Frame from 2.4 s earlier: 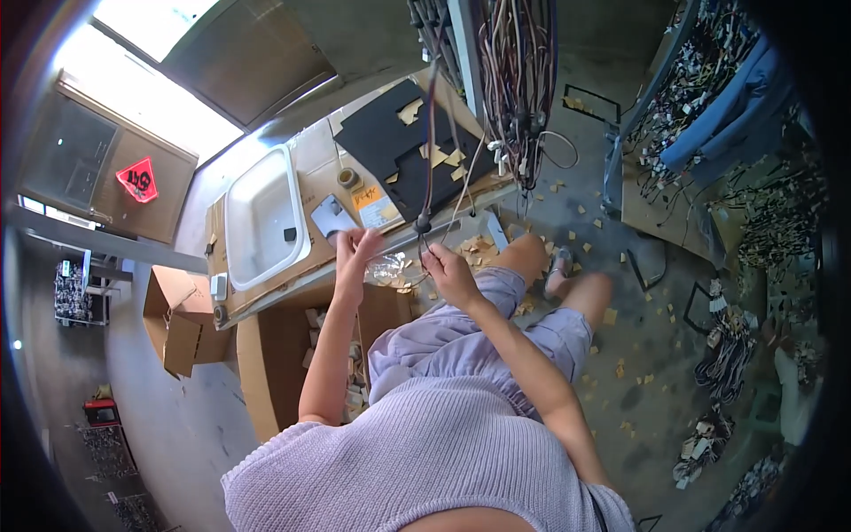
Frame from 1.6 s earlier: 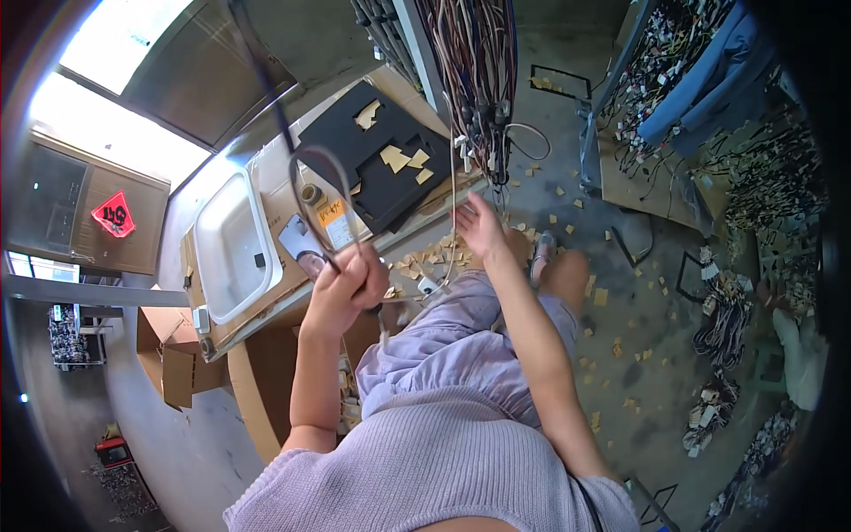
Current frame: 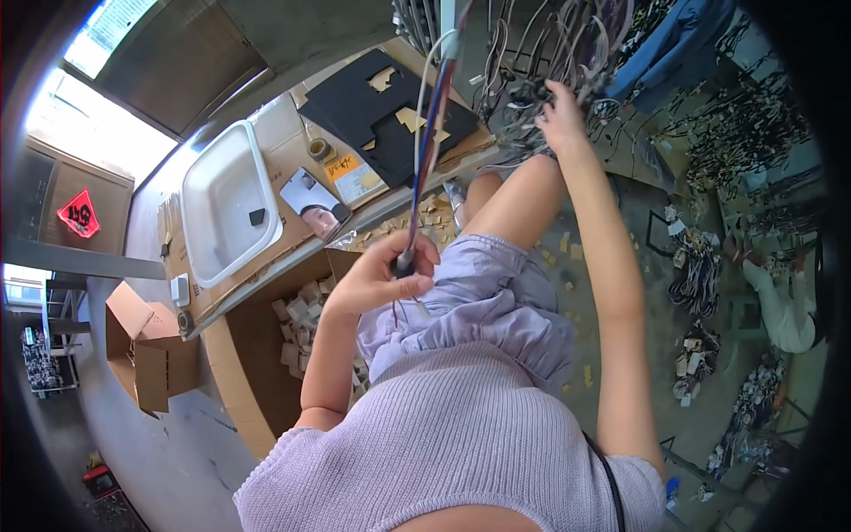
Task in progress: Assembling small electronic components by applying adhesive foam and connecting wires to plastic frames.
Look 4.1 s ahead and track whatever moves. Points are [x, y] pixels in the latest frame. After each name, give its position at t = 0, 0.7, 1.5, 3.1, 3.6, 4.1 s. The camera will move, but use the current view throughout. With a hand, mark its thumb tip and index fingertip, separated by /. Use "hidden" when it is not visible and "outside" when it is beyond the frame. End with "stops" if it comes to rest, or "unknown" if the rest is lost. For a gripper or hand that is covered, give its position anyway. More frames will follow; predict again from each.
bundle of wire harnesses: [558, 66] [511, 40] stops
multicolored wire harness: [423, 173] [488, 161] [583, 132] hidden [533, 179] [484, 27]
left hand: [433, 288]/[432, 262] [423, 248]/[411, 219] [490, 216]/[489, 195] [340, 299]/[337, 288] [410, 248]/[408, 236] [307, 330]/[313, 342]
right hand: [545, 78]/[551, 79] [565, 220]/[557, 216] [612, 148]/[595, 150] [431, 283]/[433, 288] [440, 254]/[440, 264] [744, 62]/[766, 113]

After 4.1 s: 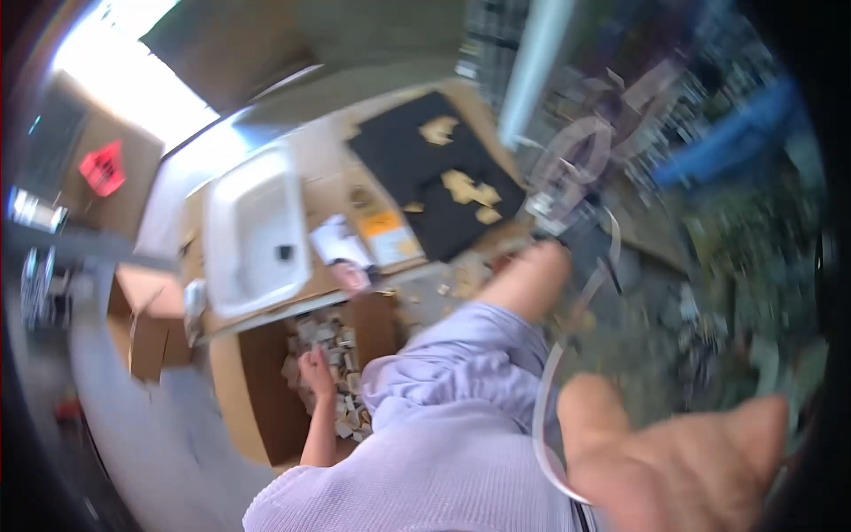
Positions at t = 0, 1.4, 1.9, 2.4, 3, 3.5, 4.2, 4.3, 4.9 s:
multicolored wire harness: [592, 293] [497, 277] [509, 276] [537, 269] [567, 260] [574, 265] [494, 310] [478, 333] [572, 294]
white plastic frame with yellow rim: hidden [367, 330] [373, 318] [389, 301] [424, 311] [452, 315] [533, 315] [539, 313] [566, 304]
left hand: [317, 347]/[319, 358] [389, 338]/[369, 322] [402, 327]/[382, 317] [410, 314]/[396, 305] [446, 326]/[436, 305] [449, 339]/[459, 308] [446, 318]/[449, 308] [458, 331]/[463, 323] [483, 315]/[485, 302]
right hand: [743, 472]/[701, 525] [389, 327]/[378, 323] [397, 326]/[400, 315] [416, 309]/[415, 305] [453, 312]/[452, 306] [480, 310]/[476, 296] [536, 342]/[535, 289] [503, 352]/[511, 299] [506, 313]/[507, 310]

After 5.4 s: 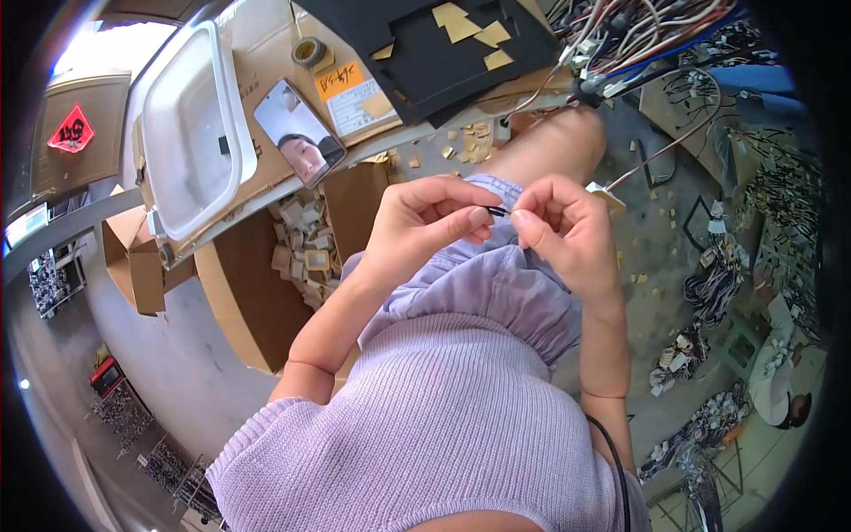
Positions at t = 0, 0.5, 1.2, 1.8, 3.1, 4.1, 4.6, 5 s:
multicolored wire harness: [652, 157] [639, 153] [623, 143] [645, 154] [626, 141] [637, 135] [623, 115] [609, 139]
white plastic frame with yellow rim: [605, 199] [597, 192] [577, 181] hidden [561, 183] [569, 161] [539, 166] [544, 167]
small black foam piece: hidden hidden hidden hidden hidden [503, 77] [533, 139] [526, 192]
black adhesive foam sheet: [445, 40] [445, 40] [445, 40] [445, 40] [414, 54] [417, 61] [366, 70] [366, 70]
left hand: [485, 214]/[492, 199] [439, 156]/[511, 181] [437, 161]/[549, 187] [463, 213]/[535, 212] [489, 168]/[485, 160] [485, 144]/[484, 140] [495, 182]/[491, 179] [503, 196]/[496, 200]
right hand: [518, 215]/[522, 214] [525, 221]/[529, 222] [513, 229]/[524, 226] [571, 222]/[576, 208] [510, 86]/[507, 68] [508, 68]/[510, 65] [558, 153]/[545, 141] [552, 206]/[545, 200]

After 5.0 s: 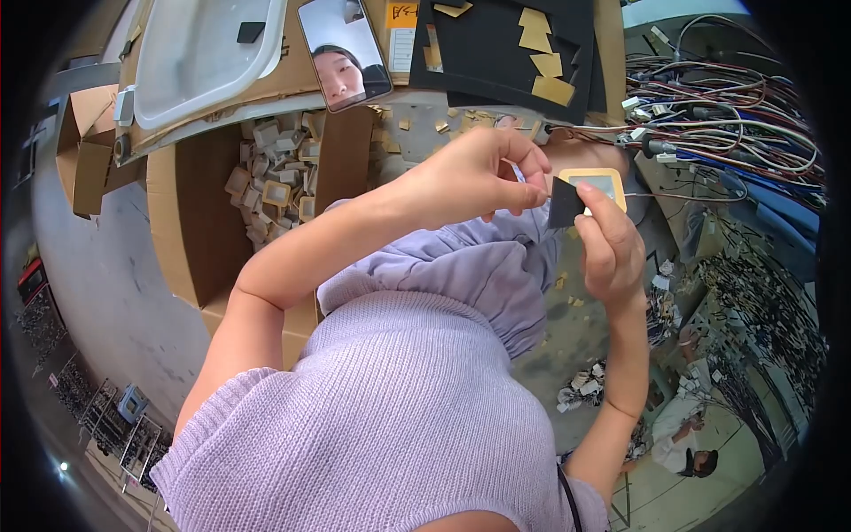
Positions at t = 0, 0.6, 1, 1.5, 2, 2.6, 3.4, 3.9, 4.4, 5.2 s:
multicolored wire harness: [658, 196] [668, 194] [662, 218] [669, 217] [650, 207] [588, 222] [626, 280] [618, 267] [622, 232] [595, 127]
white plastic frame with yellow rim: [593, 190] [585, 195] [558, 225] [553, 221] [516, 234] [475, 247] [461, 317] [455, 329] [455, 315] [501, 159]
small black foam piece: [565, 203] [555, 205] [548, 199] [543, 188] [521, 187] [383, 309] [438, 315] [469, 318] hidden hidden
left hand: [549, 201]/[536, 200] [538, 207]/[538, 201] [536, 220]/[543, 183] [530, 208]/[549, 166] [506, 197]/[509, 178] [483, 274]/[501, 265] [454, 322]/[513, 259] [448, 348]/[501, 279] [448, 322]/[492, 282] [518, 135]/[530, 118]
right hand: [581, 224]/[583, 219] [579, 204]/[595, 179] [559, 193]/[574, 192] [536, 208]/[562, 170] [521, 206]/[531, 178] [427, 314]/[404, 281] [502, 328]/[501, 303] [505, 324]/[514, 316] [489, 273]/[495, 266] [486, 225]/[460, 217]

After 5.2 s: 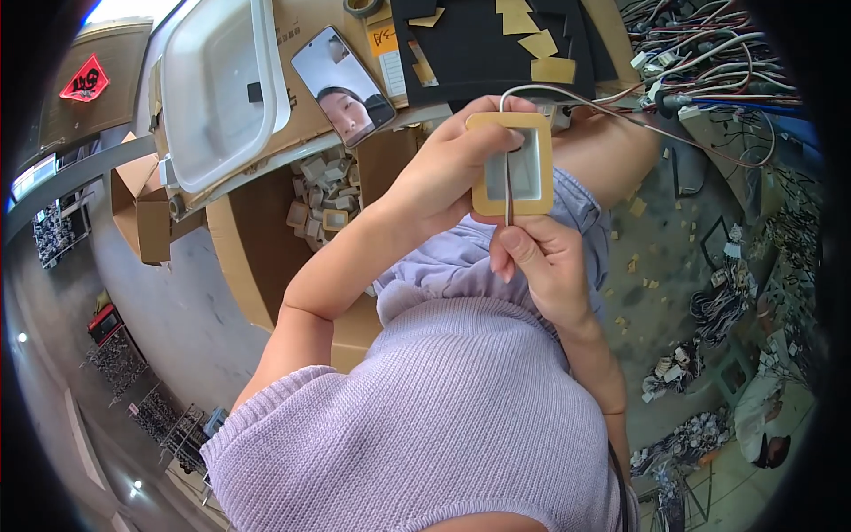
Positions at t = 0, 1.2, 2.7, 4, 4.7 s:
multicolored wire harness: [598, 106] [196, 378] hidden hidden hidden
multicolored wire harness: hidden [695, 64] [456, 70] [488, 39] [552, 86]
white plastic frame with yellow rim: [511, 164] [447, 254] hidden hidden hidden
left hand: [518, 136]/[533, 113] [149, 390]/[204, 402] [465, 177]/[425, 123] [466, 142]/[462, 120] [495, 145]/[485, 107]
right hand: [507, 233]/[483, 228] [718, 82]/[723, 102] [713, 105]/[747, 123] unknown

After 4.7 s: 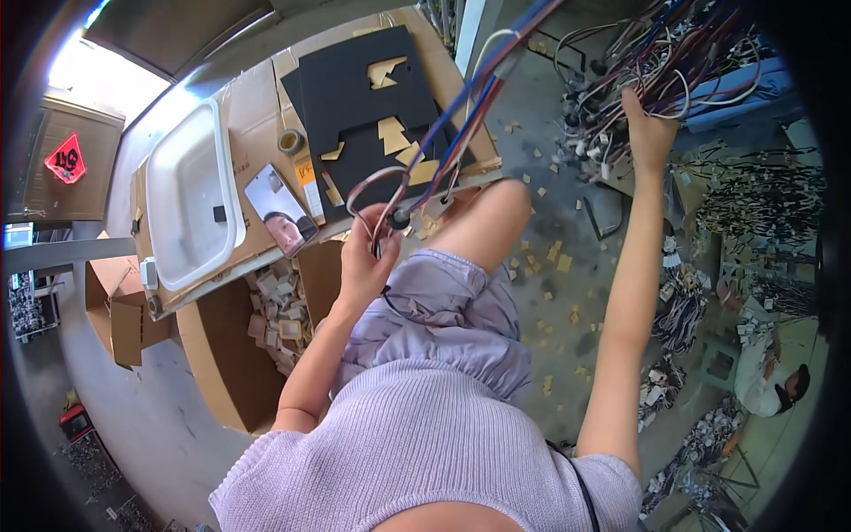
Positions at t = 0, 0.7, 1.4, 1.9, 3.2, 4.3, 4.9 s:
bundle of wire harnesses: [658, 73] [589, 80] stops
multicolored wire harness: [432, 180] [468, 147] [567, 191] [524, 267] [462, 246] [561, 190] [565, 197]
left hand: [398, 238]/[386, 210] [436, 259]/[427, 241] [548, 285]/[546, 224] [408, 287]/[411, 294] [344, 325]/[335, 326] [447, 279]/[431, 245] [448, 273]/[442, 242]
right hand: [624, 89]/[634, 79] [595, 195]/[602, 190] [595, 216]/[584, 229] [707, 224]/[686, 232] [430, 305]/[413, 297] [459, 260]/[456, 246] [468, 253]/[466, 240]

